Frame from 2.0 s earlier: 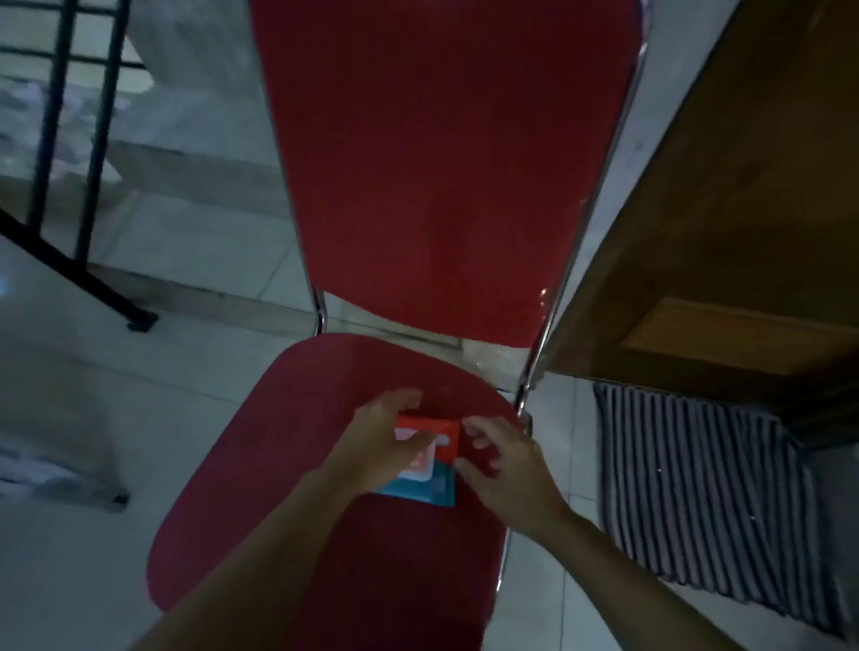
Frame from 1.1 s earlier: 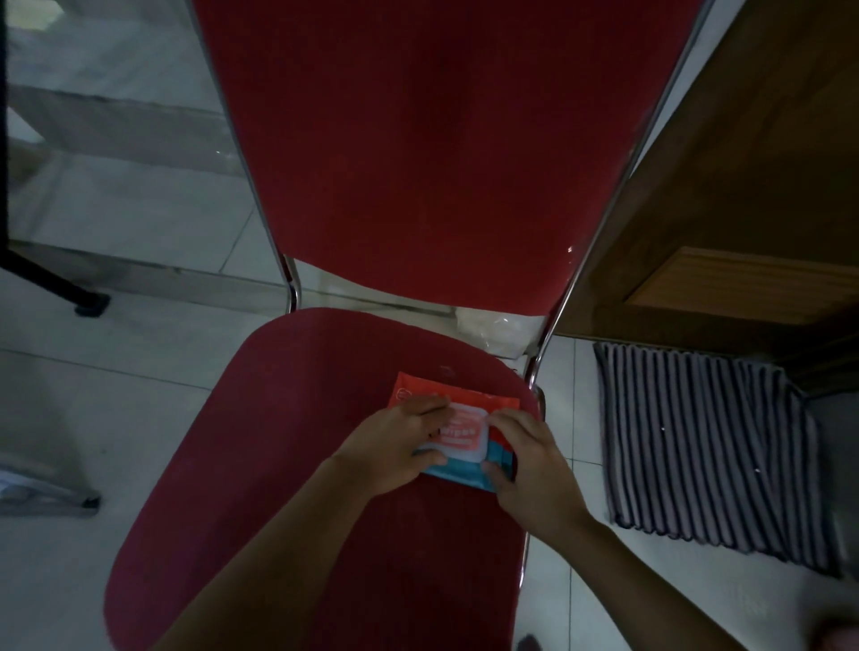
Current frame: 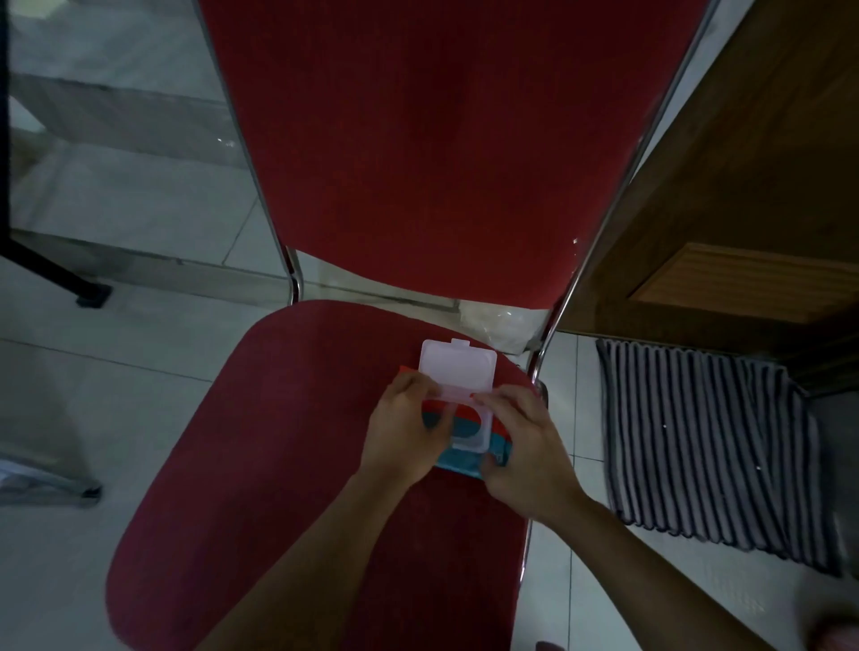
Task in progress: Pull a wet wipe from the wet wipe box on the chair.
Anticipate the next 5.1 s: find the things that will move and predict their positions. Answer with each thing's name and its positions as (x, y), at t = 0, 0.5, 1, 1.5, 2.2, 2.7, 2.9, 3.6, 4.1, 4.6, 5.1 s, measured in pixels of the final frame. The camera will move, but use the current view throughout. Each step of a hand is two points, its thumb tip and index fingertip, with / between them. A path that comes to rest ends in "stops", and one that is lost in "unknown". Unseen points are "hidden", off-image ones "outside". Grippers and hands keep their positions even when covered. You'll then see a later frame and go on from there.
white wet wipe: hidden hidden (442, 411) (452, 397) (486, 391) (507, 386) (526, 377) (630, 393) (596, 431) (566, 465) (539, 496)
left hand: (450, 401)/(441, 385) (408, 382)/(421, 389) (412, 381)/(426, 393) (415, 382)/(430, 395) (417, 385)/(428, 389) (422, 387)/(434, 381) (424, 386)/(436, 378) (427, 387)/(436, 383) (427, 393)/(436, 388) (441, 405)/(456, 415) (465, 450)/(469, 392)
right hand: (480, 457)/(472, 397) (443, 415)/(437, 403) (448, 396)/(440, 402) (442, 413)/(441, 381) (513, 370)/(498, 367) (554, 366)/(536, 363) (577, 355)/(562, 347) (647, 344)/(609, 332) (512, 402)/(513, 407) (460, 422)/(441, 429) (516, 426)/(504, 415)

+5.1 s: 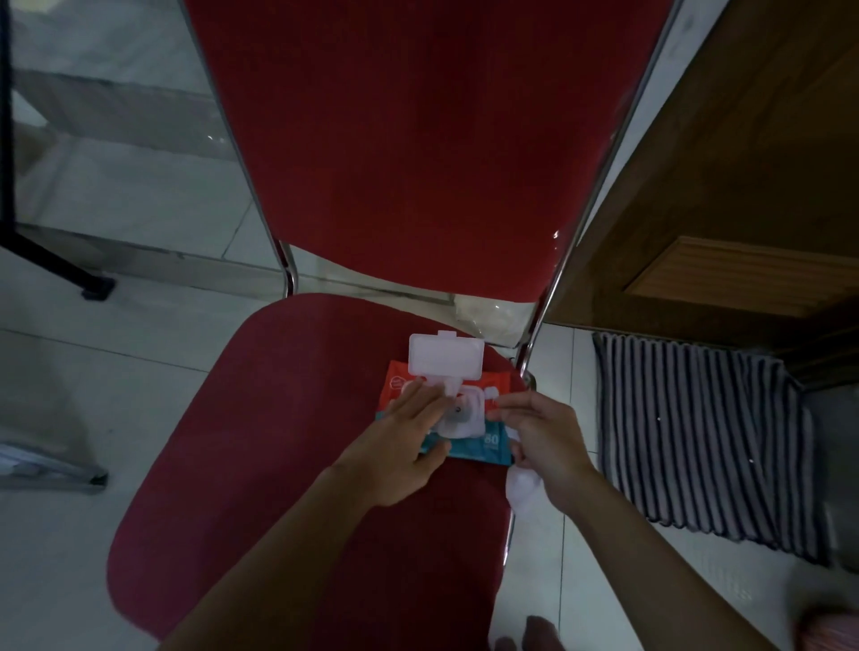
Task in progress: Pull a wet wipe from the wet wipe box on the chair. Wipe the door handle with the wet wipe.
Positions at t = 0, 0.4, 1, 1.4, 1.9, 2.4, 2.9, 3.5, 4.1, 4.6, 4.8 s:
red and teal wet wipe pack: (446, 412) (444, 433) (580, 432) (580, 432) hidden hidden hidden hidden hidden hidden hidden
white wet wipe: (521, 483) (517, 517) outside hidden hidden hidden hidden hidden hidden hidden hidden
left hand: (451, 439)/(456, 383) (446, 445)/(447, 393) outside unknown
right hand: (500, 416)/(489, 405) (494, 446)/(490, 425) outside unknown

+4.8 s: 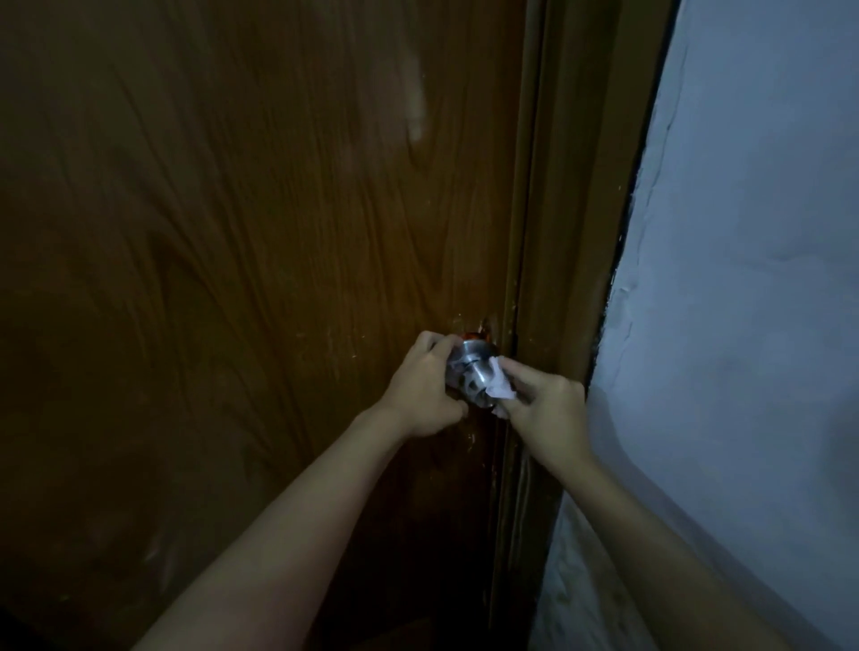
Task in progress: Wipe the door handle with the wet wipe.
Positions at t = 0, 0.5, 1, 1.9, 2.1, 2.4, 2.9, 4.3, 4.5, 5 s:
white wet wipe: (499, 383) (482, 372) (500, 393) (497, 391) (492, 370) (494, 378) (480, 369) (494, 373) (486, 363) (479, 370)
right hand: (494, 386)/(496, 353) (494, 394)/(480, 359) (498, 388)/(501, 360) (503, 409)/(500, 361) (498, 396)/(492, 348) (492, 396)/(476, 358) (493, 399)/(472, 363) (492, 425)/(487, 364) (497, 401)/(487, 350) (489, 403)/(482, 350)

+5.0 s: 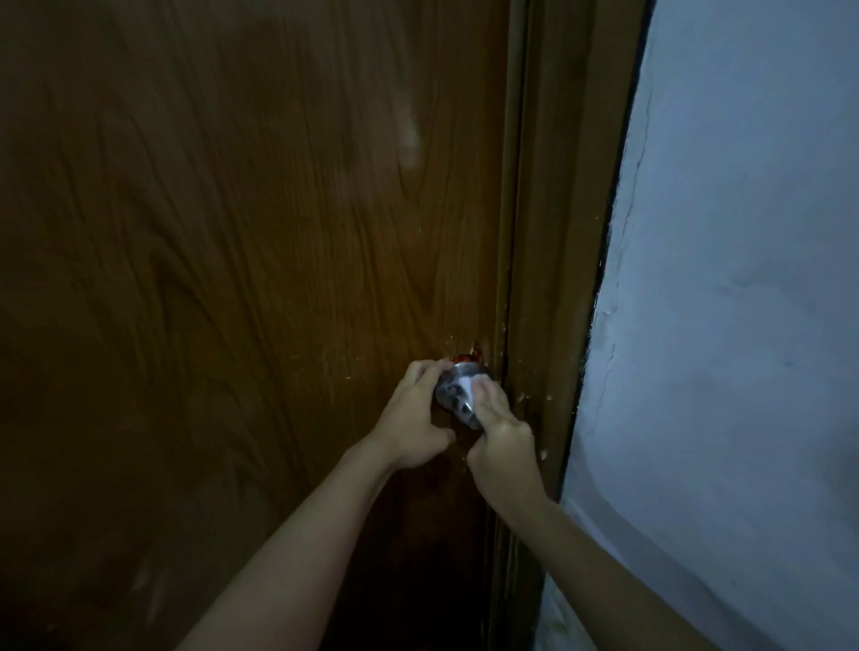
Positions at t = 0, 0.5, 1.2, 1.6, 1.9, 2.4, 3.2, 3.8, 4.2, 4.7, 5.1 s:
white wet wipe: (470, 391) (491, 436) (469, 432) (471, 397) (467, 399) (454, 390) (481, 428) (455, 388) (476, 428) (496, 428) (471, 452)
left hand: (455, 431)/(451, 357) (452, 412)/(454, 380) (462, 453)/(467, 406) (456, 384)/(457, 369) (458, 402)/(466, 379) (471, 428)/(492, 388) (482, 413)/(451, 387) (472, 430)/(494, 392) (478, 416)/(443, 390) (487, 410)/(490, 401) (466, 434)/(457, 429)
right hand: (480, 423)/(472, 371) (508, 456)/(488, 411) (471, 420)/(464, 400) (500, 411)/(490, 385) (493, 426)/(486, 371) (498, 425)/(485, 374) (480, 422)/(481, 382) (504, 425)/(479, 391) (503, 420)/(481, 389) (504, 420)/(483, 388) (502, 422)/(490, 382)

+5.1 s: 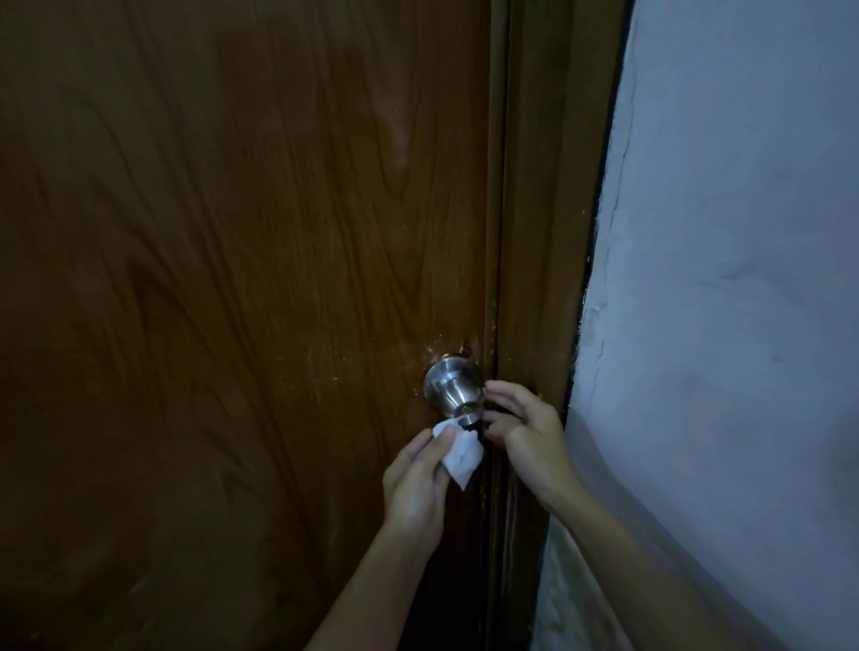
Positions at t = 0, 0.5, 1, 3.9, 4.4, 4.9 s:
white wet wipe: (460, 452) (421, 390) (439, 373) hidden hidden (463, 355)
left hand: (456, 434)/(447, 429) (422, 397)/(419, 377) (417, 452)/(430, 385) (459, 399)/(429, 353) (460, 406)/(431, 357) (456, 421)/(433, 357)
right hand: (491, 421)/(480, 380) (445, 405)/(463, 374) (442, 408)/(456, 385) unknown

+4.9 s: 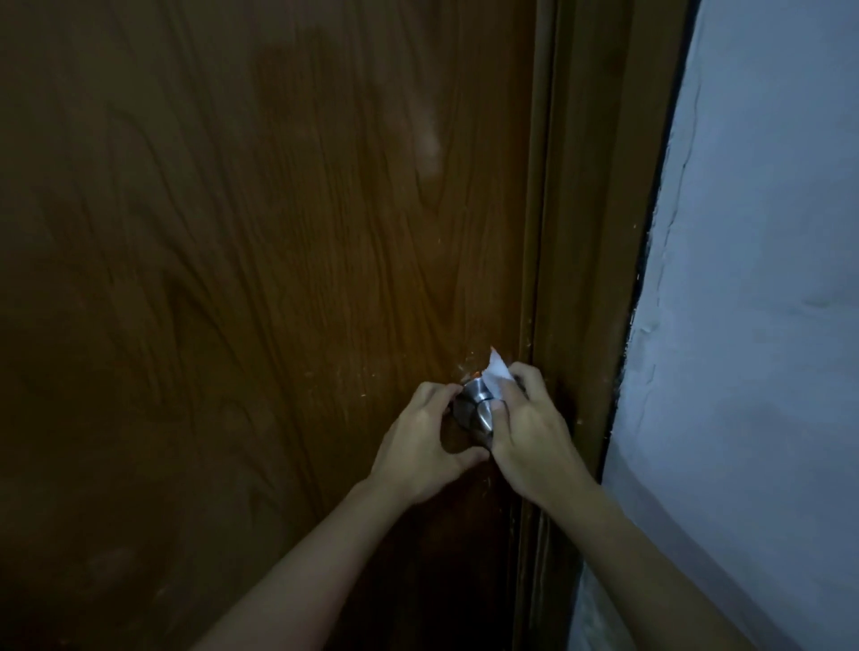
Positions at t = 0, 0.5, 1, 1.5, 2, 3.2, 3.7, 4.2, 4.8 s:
white wet wipe: (497, 375) (497, 391) (494, 389) (503, 378) (509, 394) (459, 414) (474, 391) (490, 368) (475, 373)
left hand: (489, 445)/(464, 375) (471, 460)/(460, 378) (475, 463)/(463, 376) (475, 464)/(462, 377) (474, 469)/(461, 380) (467, 478)/(460, 385) unknown
right hand: (495, 397)/(488, 372) (491, 415)/(486, 387) (477, 410)/(489, 368) (473, 408)/(489, 364) (477, 409)/(503, 372) (492, 445)/(485, 421) unknown

